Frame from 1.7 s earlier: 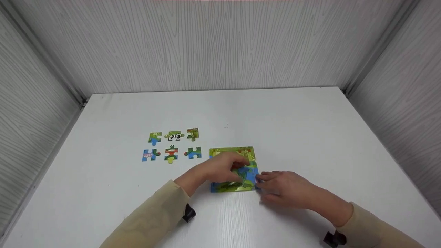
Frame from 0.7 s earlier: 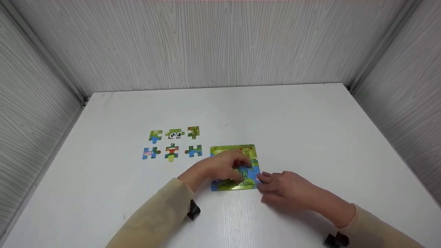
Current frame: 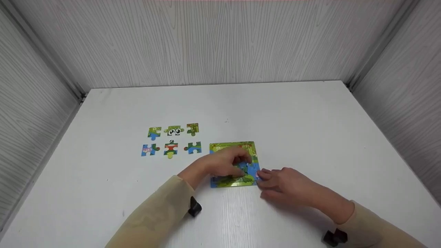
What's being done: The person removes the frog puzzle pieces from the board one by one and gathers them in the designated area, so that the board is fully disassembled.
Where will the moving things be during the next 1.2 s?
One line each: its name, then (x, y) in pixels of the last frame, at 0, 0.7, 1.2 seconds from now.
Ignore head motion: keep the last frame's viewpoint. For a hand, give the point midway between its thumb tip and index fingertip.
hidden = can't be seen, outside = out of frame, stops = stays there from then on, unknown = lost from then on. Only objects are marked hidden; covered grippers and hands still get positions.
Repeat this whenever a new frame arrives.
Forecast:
blue and green corner puzzle piece with top tab: (250, 171) (249, 164) (249, 158)
left hand: (245, 165) (243, 154) (242, 149)

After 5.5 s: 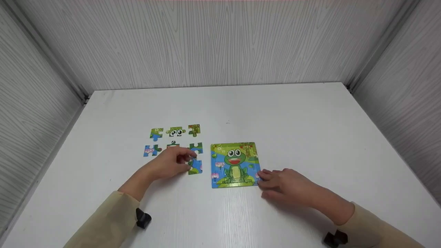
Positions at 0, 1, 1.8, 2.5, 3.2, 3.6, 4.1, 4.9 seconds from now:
left hand: (191, 160) (190, 159) (191, 161) (192, 161) (212, 157) (233, 165) (235, 169) (234, 171)

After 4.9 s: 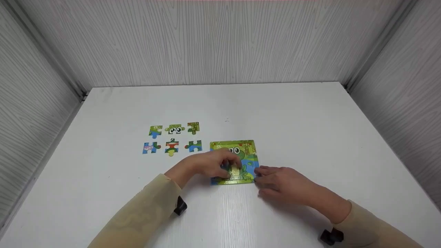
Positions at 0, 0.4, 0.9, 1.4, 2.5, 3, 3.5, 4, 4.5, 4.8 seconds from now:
green frog belly puzzle piece: (235, 173) (235, 173) (235, 173) (235, 172) (236, 171) (237, 174) (236, 170) (233, 162) (214, 150) (197, 149)
left hand: (233, 169) (234, 168) (233, 169) (234, 168) (235, 169) (235, 172) (234, 166) (230, 159) (210, 148) (194, 148)

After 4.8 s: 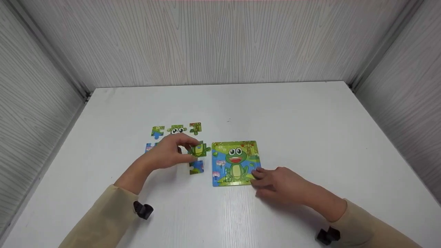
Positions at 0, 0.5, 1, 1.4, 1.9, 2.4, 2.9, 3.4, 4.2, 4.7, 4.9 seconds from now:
green frog belly puzzle piece: (198, 150) (180, 154) (173, 164) (171, 166) stops
left hand: (195, 149) (177, 152) (168, 162) (167, 165) (168, 166) (168, 166) (179, 159) (216, 164) (223, 169) stops

